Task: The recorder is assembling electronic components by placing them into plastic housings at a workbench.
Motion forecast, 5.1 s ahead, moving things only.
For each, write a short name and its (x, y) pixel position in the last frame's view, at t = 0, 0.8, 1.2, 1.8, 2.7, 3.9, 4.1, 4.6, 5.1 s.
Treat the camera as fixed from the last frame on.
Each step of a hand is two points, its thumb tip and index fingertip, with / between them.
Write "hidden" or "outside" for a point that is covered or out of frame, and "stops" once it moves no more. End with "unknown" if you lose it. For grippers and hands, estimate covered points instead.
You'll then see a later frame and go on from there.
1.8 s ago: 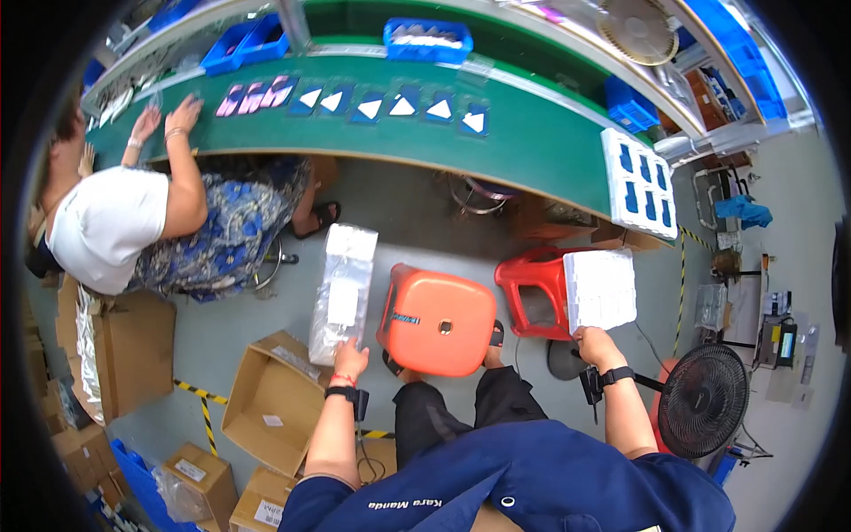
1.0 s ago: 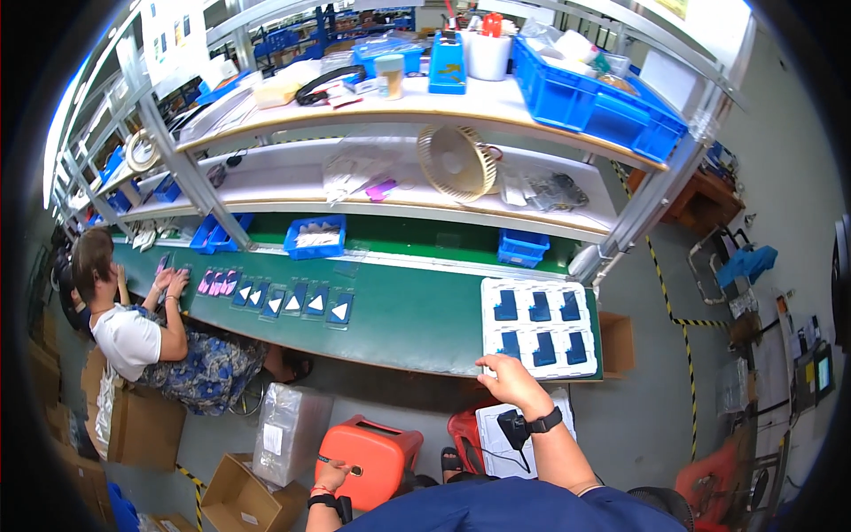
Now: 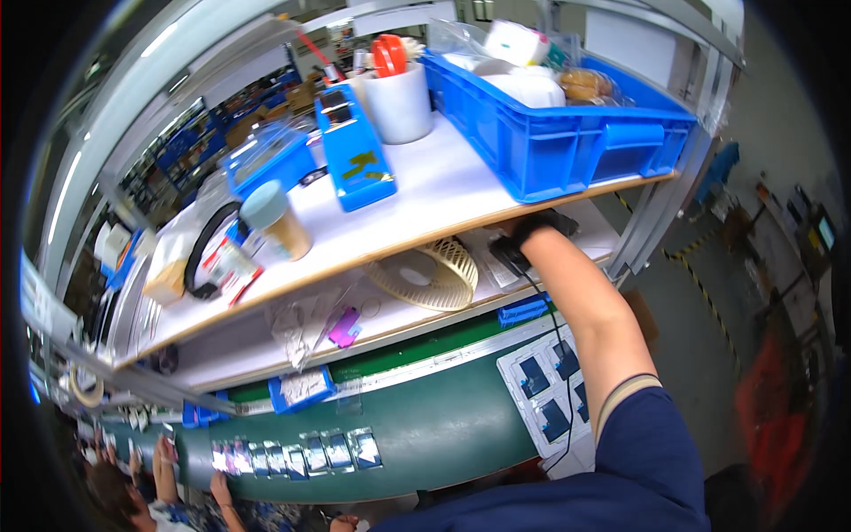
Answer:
red-handled scissors: hidden hidden hidden (501, 393) (405, 422) outside stops
left hand: (357, 507)/(354, 502) (322, 511)/(321, 502) outside/(356, 529) outside (581, 531)/outside outside outside outside outside
right hand: (480, 204)/(481, 187) (496, 187)/(503, 167) (521, 212)/(521, 195) (504, 398)/(500, 385) (437, 421)/(439, 414) outside outside stops

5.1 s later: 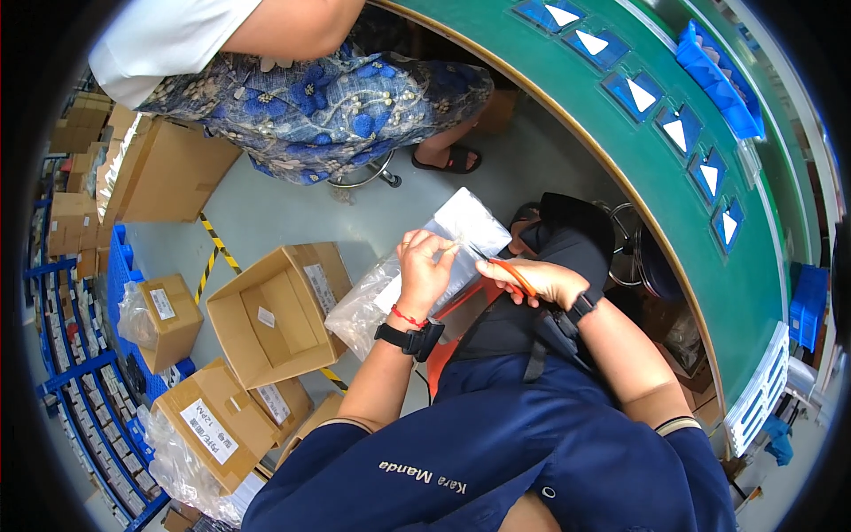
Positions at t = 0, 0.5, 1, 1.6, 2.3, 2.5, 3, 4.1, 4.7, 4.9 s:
red-handled scissors: (505, 271) (494, 265) (482, 260) (518, 256) (477, 256) (474, 265) (470, 269) hidden hidden hidden
clear plastic bag of trays: (416, 273) (414, 277) (414, 279) (416, 280) (409, 292) (406, 293) (408, 285) (430, 261) (413, 273) (426, 267)
left hand: (456, 251)/(450, 250) (453, 262)/(450, 259) (455, 268)/(451, 271) (457, 275)/(463, 267) (466, 296)/(471, 289) (469, 300)/(471, 295) (460, 304)/(466, 295) (448, 263)/(435, 256) (453, 288)/(448, 286) (443, 307)/(437, 307)
right hand: (482, 263)/(505, 291) (464, 259)/(499, 279) (453, 260)/(488, 275) (484, 268)/(512, 269) (461, 288)/(493, 268) (460, 296)/(484, 278) (458, 281)/(479, 265) unknown

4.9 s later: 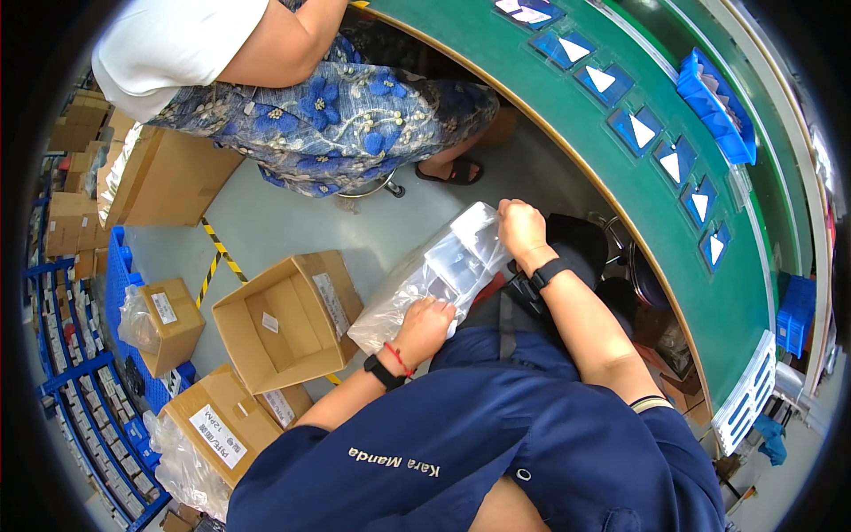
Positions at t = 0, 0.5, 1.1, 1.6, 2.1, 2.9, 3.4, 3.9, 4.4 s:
clear plastic bag of trays: (432, 279) (432, 273) (450, 267) (455, 275) (458, 273) (468, 272) (462, 291) (455, 266) (457, 272)
stack of clear plastic trays: hidden hidden hidden hidden hidden hidden (480, 247) (743, 274) (756, 223)
left hand: (449, 318)/(444, 319) (479, 247)/(474, 222) (474, 232)/(470, 222) (470, 248)/(465, 231) (457, 251)/(458, 223) (478, 272)/(463, 255) (479, 272)/(475, 236) (445, 289)/(447, 249) (460, 281)/(443, 249)
right hand: (502, 219)/(500, 218) (498, 229)/(494, 224) (496, 262)/(503, 244) (496, 249)/(491, 240) (457, 258)/(464, 227) (506, 233)/(502, 231) (487, 271)/(487, 237) (747, 274)/(764, 249) (765, 226)/(752, 208)

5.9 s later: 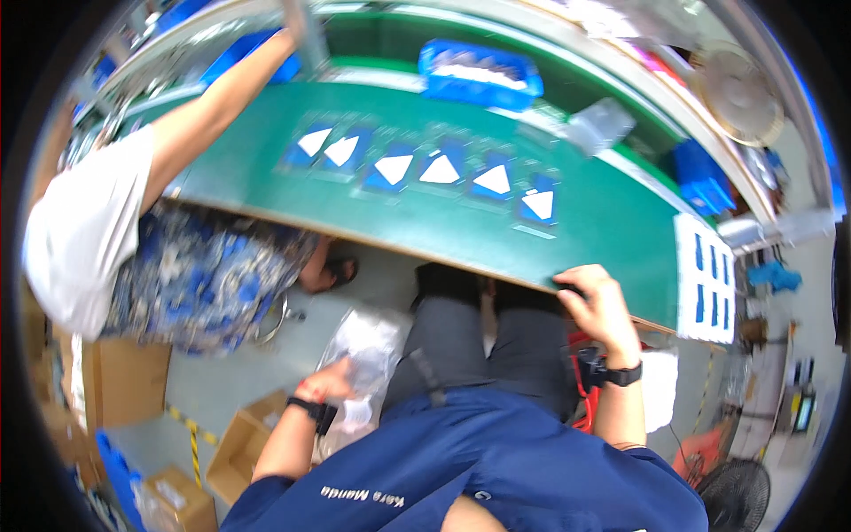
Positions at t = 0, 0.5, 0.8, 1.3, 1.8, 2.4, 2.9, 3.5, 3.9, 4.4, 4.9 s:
clear plastic bag of trays: (359, 372) (353, 359) (354, 370) (353, 372) (352, 381) (358, 355) (354, 358) (354, 358) (362, 355) (366, 353) (372, 355)
thin stack of clear plastic trays: hidden hidden hidden hidden hidden (647, 198) (626, 188) stops
stack of clear plastic trays: hidden hidden hidden hidden hidden hidden (299, 311) (596, 220) (650, 168) (656, 201) (656, 201)
left hand: (365, 391)/(377, 365) (354, 392)/(347, 351) (359, 385)/(359, 355) (354, 385)/(348, 372) (359, 390)/(354, 363) (357, 368)/(340, 345) (279, 321)/(263, 301) (483, 313)/(478, 281) (353, 359)/(353, 352) (356, 322)/(350, 319) (362, 338)/(351, 324)
right hand: (565, 295)/(565, 281) (530, 298)/(530, 288) (367, 372)/(342, 363) (365, 381)/(362, 356) (375, 354)/(362, 349) (658, 207)/(660, 209) (591, 223)/(602, 222) (576, 217)/(628, 183) (635, 173)/(670, 150) (621, 228)/(642, 208) (606, 245)/(614, 236)

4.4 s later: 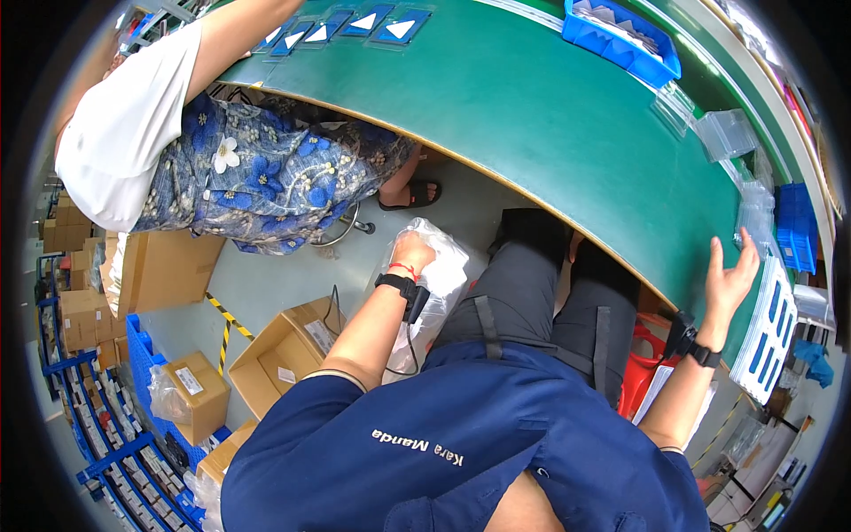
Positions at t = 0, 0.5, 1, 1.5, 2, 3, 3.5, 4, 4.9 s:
clear plastic bag of trays: (428, 282) (434, 286) (430, 296) (442, 309) (442, 309) (442, 309) hidden hidden hidden
stack of clear plastic trays: (755, 213) (755, 213) (755, 213) (755, 213) (755, 213) (755, 213) (755, 213) (755, 213) (747, 189)
stack of clear plastic trays: hidden hidden (437, 260) (426, 222) (692, 155) (707, 135) stops
left hand: (426, 248)/(420, 243) (428, 265)/(419, 248) (434, 267)/(409, 234) (382, 212)/(380, 180) (684, 127)/(628, 115) (515, 331)/(511, 336) (388, 181)/(392, 189) (592, 258)/(594, 250) (675, 249)/(680, 245)
right hand: (721, 238)/(745, 228) (701, 250)/(712, 244) (703, 258)/(711, 253) (703, 258)/(711, 253) (693, 267)/(707, 265) (698, 270)/(733, 248) (691, 283)/(711, 259) (706, 277)/(738, 263) (737, 202)/(760, 201)

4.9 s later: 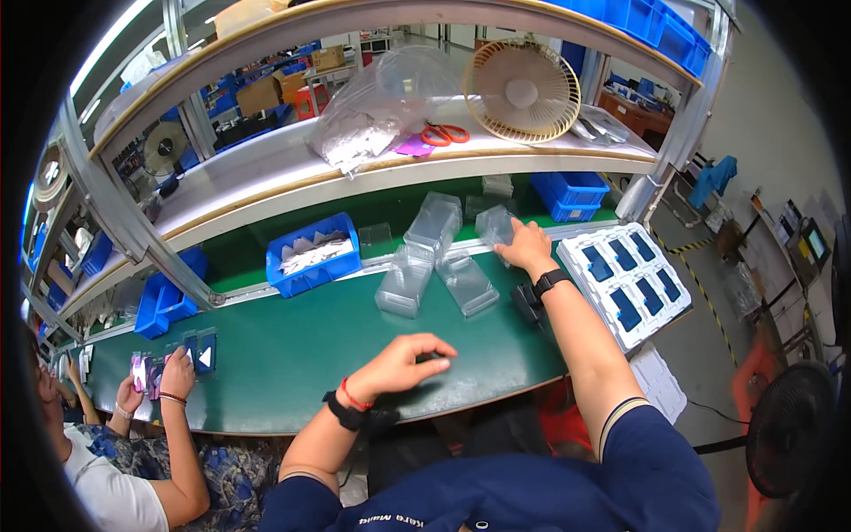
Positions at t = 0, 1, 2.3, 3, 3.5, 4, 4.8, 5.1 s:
thin stack of clear plastic trays: (468, 283) (513, 285) (487, 306) stops
clear plastic tray: hidden (446, 294) (460, 324) (440, 340) (446, 328) stops
clear plastic tray: hidden hidden hidden hidden hidden (484, 227) (367, 333) (336, 357)
clear plastic tray: hidden hidden hidden hidden hidden hidden (424, 315) (484, 233)
left hand: (440, 372)/(446, 362) (441, 316)/(439, 318) (440, 343)/(439, 340) (415, 335)/(417, 338) (424, 337)/(415, 325) (415, 324)/(418, 321) (341, 326)/(347, 327) (305, 348)/(309, 349)
right hand: (496, 250)/(516, 219) (504, 313)/(525, 281) (447, 334)/(462, 294) (445, 332)/(444, 297) (508, 245)/(524, 212) (496, 253)/(499, 230) (425, 338)/(436, 306) (461, 261)/(494, 238)

